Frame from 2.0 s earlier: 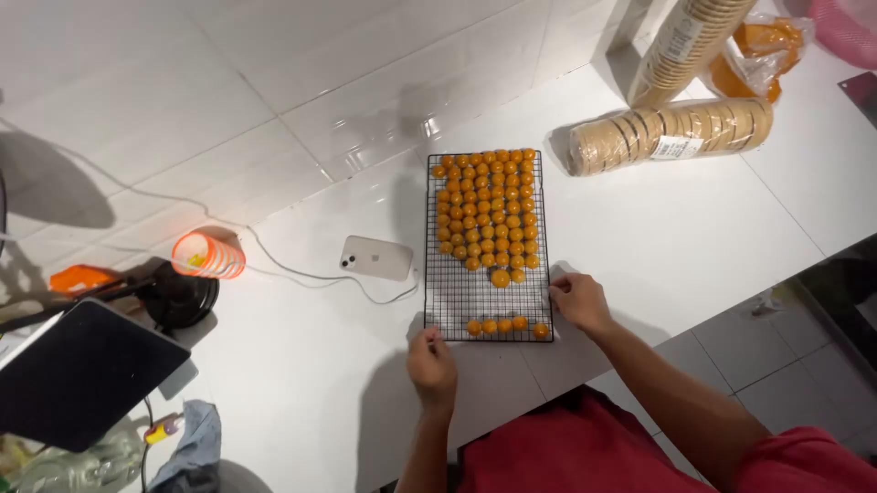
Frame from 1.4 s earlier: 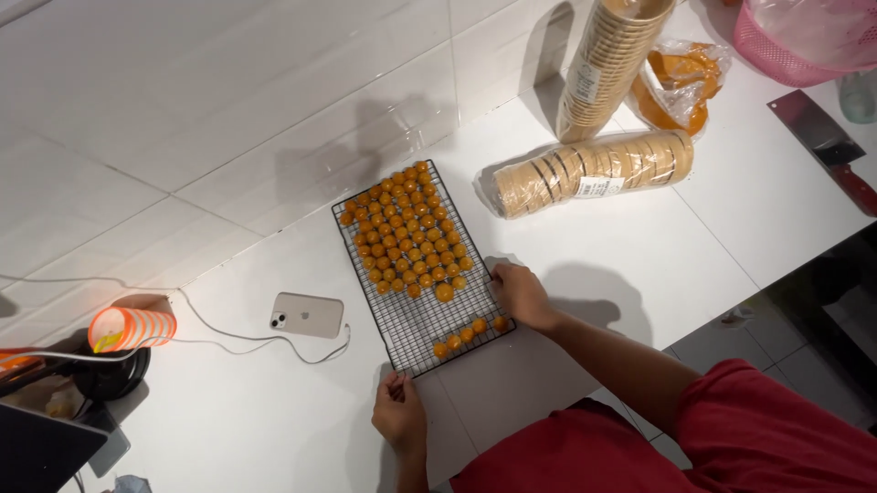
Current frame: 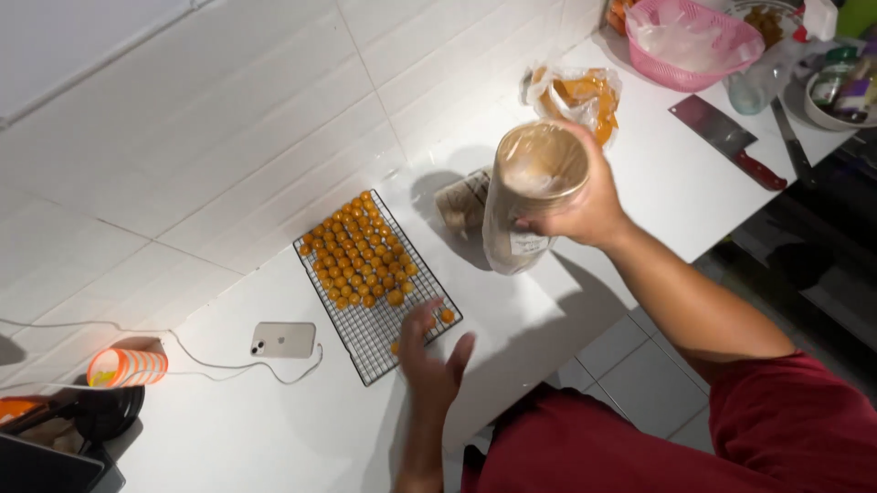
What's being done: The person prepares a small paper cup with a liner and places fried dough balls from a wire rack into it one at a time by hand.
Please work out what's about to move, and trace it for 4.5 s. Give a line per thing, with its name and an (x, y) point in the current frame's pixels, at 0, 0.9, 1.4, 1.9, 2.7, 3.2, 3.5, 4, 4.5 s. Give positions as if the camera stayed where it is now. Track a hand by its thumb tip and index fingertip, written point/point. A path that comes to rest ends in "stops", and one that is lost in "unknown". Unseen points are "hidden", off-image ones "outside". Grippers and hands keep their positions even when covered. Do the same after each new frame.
stack of brown paper cups in plastic sleeve: (530, 192) (536, 292) (535, 283) (538, 284) (548, 290) (527, 304) (535, 294) (533, 294) (541, 286)
left hand: (468, 333)/(439, 305) (563, 330)/(510, 277) (558, 368)/(491, 245) (548, 327)/(495, 288) (564, 327)/(509, 294) (583, 335)/(482, 297) (573, 306)/(508, 263) (580, 306)/(507, 271) (568, 299)/(509, 264)
right hand: (524, 222)/(553, 123) (528, 366)/(512, 284) (533, 339)/(552, 212) (515, 347)/(505, 283) (545, 353)/(564, 273) (552, 329)/(530, 242) (548, 328)/(541, 254) (545, 326)/(532, 256) (561, 305)/(564, 302)

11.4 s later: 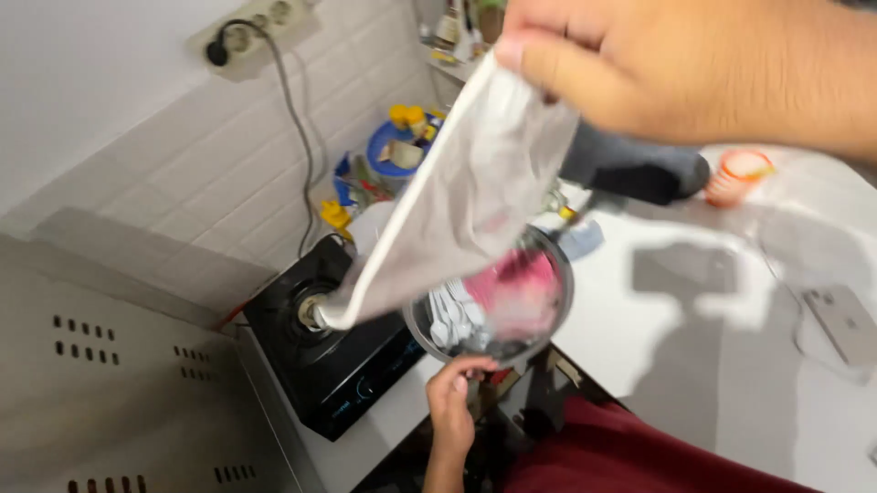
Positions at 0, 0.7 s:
red and white pack of liner paper: (459, 192) outside
left hand: (460, 374)/(493, 366) outside
right hand: (511, 48)/(530, 79) outside

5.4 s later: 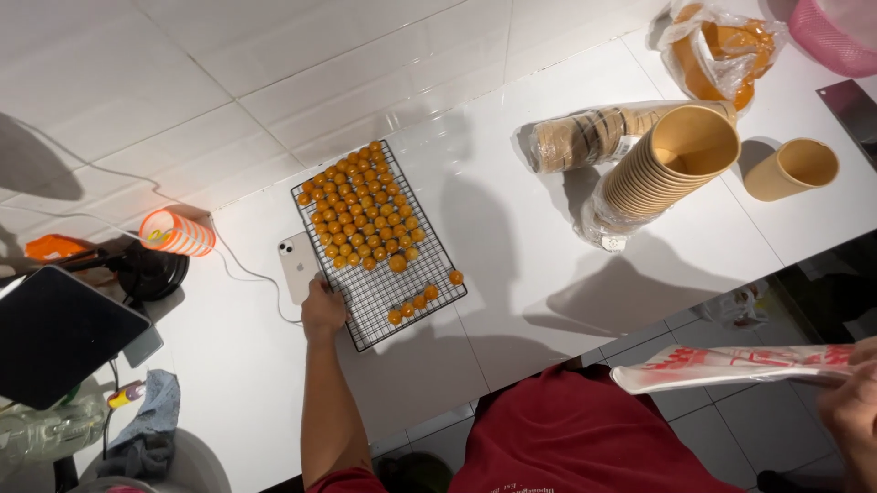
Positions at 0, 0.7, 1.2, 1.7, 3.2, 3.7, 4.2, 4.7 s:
stack of brown paper cups in plastic sleeve: (655, 174) (655, 174) (655, 174) (647, 91) (671, 8) (648, 47) stops
brown paper cup: hidden hidden hidden hidden outside (702, 139) (660, 157) (668, 160)
red and white pack of liner paper: (733, 366) (583, 310) (543, 310) (555, 290) (578, 218) (578, 218) (578, 218) (555, 228)
left hand: (332, 296)/(326, 283) (385, 304)/(384, 308) (530, 351)/(478, 367) (564, 312)/(511, 317) outside (623, 184)/(580, 155) (584, 159)/(531, 133) (519, 252)/(494, 248)
right hand: (874, 359)/(847, 369) (621, 363)/(634, 367) (639, 246)/(700, 180) (624, 152)/(659, 102) outside (703, 168)/(717, 170) (672, 180)/(667, 169) (618, 260)/(622, 235)

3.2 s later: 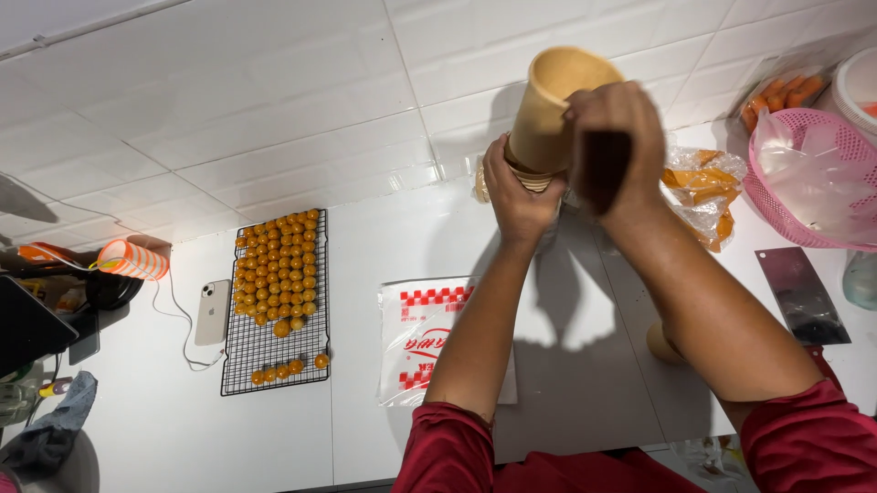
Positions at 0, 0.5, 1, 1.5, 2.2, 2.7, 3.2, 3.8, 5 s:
stack of brown paper cups in plastic sleeve: (532, 175) (522, 200) stops
brown paper cup: (559, 107) (558, 301) (541, 300) stops
left hand: (562, 167)/(504, 136) (477, 324)/(434, 289) (348, 323)/(287, 296) (404, 353)/(383, 344) (382, 345)/(379, 350) (375, 339)/(371, 334) (379, 339)/(376, 339) stops
right hand: (569, 118)/(574, 125) (552, 330)/(567, 335) (548, 326)/(546, 313) (485, 390)/(501, 364) (489, 370)/(502, 352) (491, 375)/(504, 353) (487, 376)/(503, 353) (492, 381)/(507, 356) (496, 379)/(506, 359)

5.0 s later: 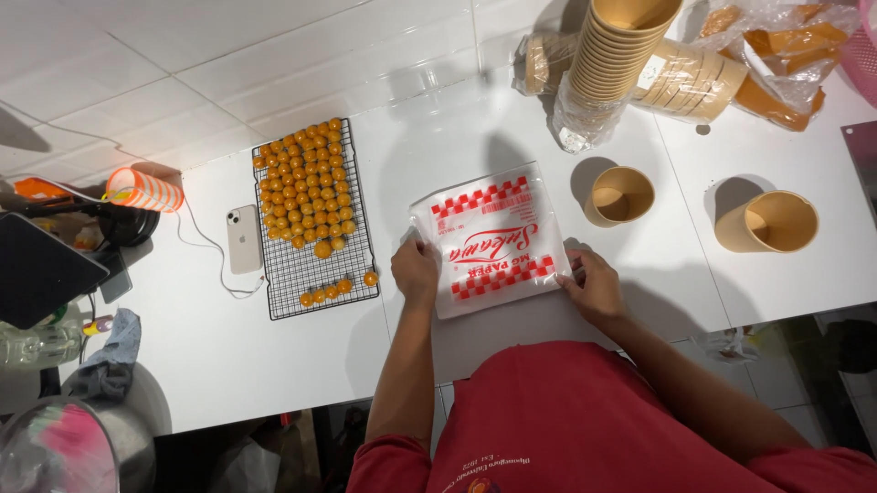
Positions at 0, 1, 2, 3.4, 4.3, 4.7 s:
red and white pack of liner paper: (489, 240) (488, 241) (493, 235) (447, 204) stops
white liner paper sheet: hidden hidden (345, 244) (576, 306) (773, 212) (670, 237)
white liner paper sheet: hidden hidden (346, 243) (507, 302) (462, 242) (467, 238)
left hand: (429, 246)/(424, 249) (432, 245)/(426, 246) (276, 232)/(276, 230) (468, 283)/(465, 297) (410, 260)/(381, 264) (522, 287)/(503, 249)
right hand: (559, 276)/(569, 256) (557, 279)/(566, 258) (558, 272)/(570, 253) (586, 307)/(614, 304) (825, 193)/outside (666, 281)/(687, 227)

